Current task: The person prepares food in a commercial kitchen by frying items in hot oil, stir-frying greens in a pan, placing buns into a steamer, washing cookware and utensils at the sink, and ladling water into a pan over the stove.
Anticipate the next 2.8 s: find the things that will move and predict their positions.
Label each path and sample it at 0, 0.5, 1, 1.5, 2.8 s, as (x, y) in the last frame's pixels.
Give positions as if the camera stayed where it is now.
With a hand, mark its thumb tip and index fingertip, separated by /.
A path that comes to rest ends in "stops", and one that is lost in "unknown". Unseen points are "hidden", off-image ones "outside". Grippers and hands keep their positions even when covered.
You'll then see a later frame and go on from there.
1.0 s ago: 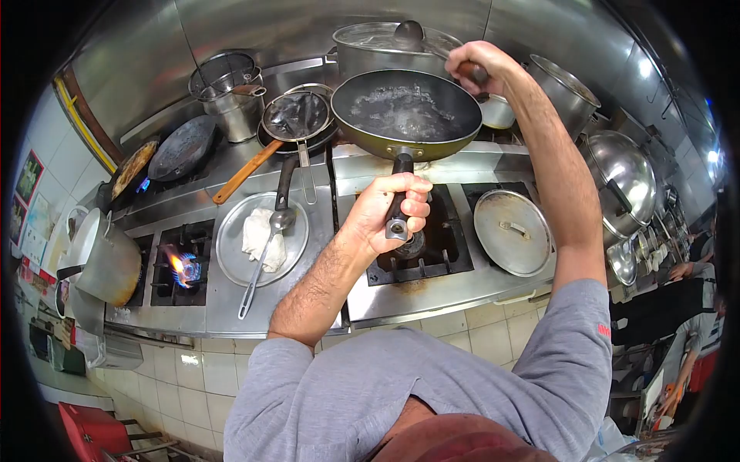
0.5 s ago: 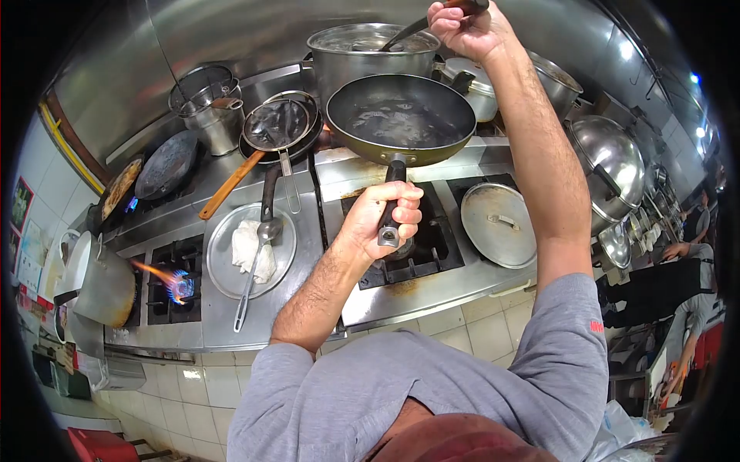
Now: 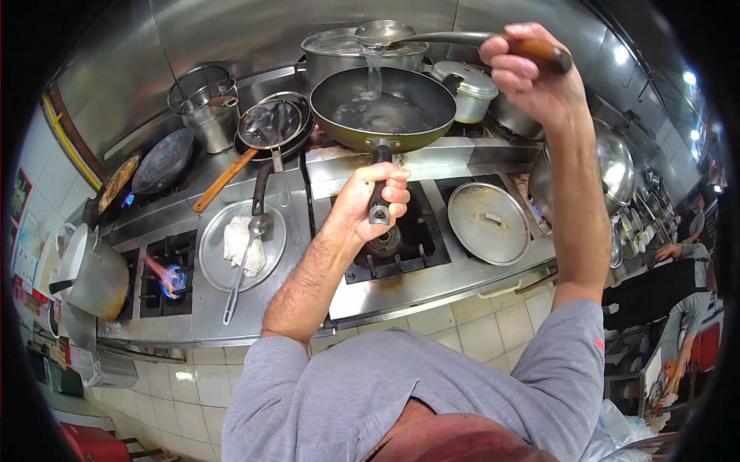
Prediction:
olive-green frying pan with black handle: (383, 113) (365, 153) (269, 232) (126, 310) (129, 282)
long steel ladle with wooden grip: (457, 38) (454, 155) (400, 196) (323, 282) (295, 290)
left hand: (399, 171)/(386, 177) (386, 215)/(376, 222) (305, 302)/(300, 302) (162, 376)/(161, 373) (141, 334)/(142, 331)
right hand: (512, 29)/(506, 42) (520, 267)/(507, 214) (433, 331)/(439, 275) (310, 369)/(330, 335) (302, 383)/(328, 382)

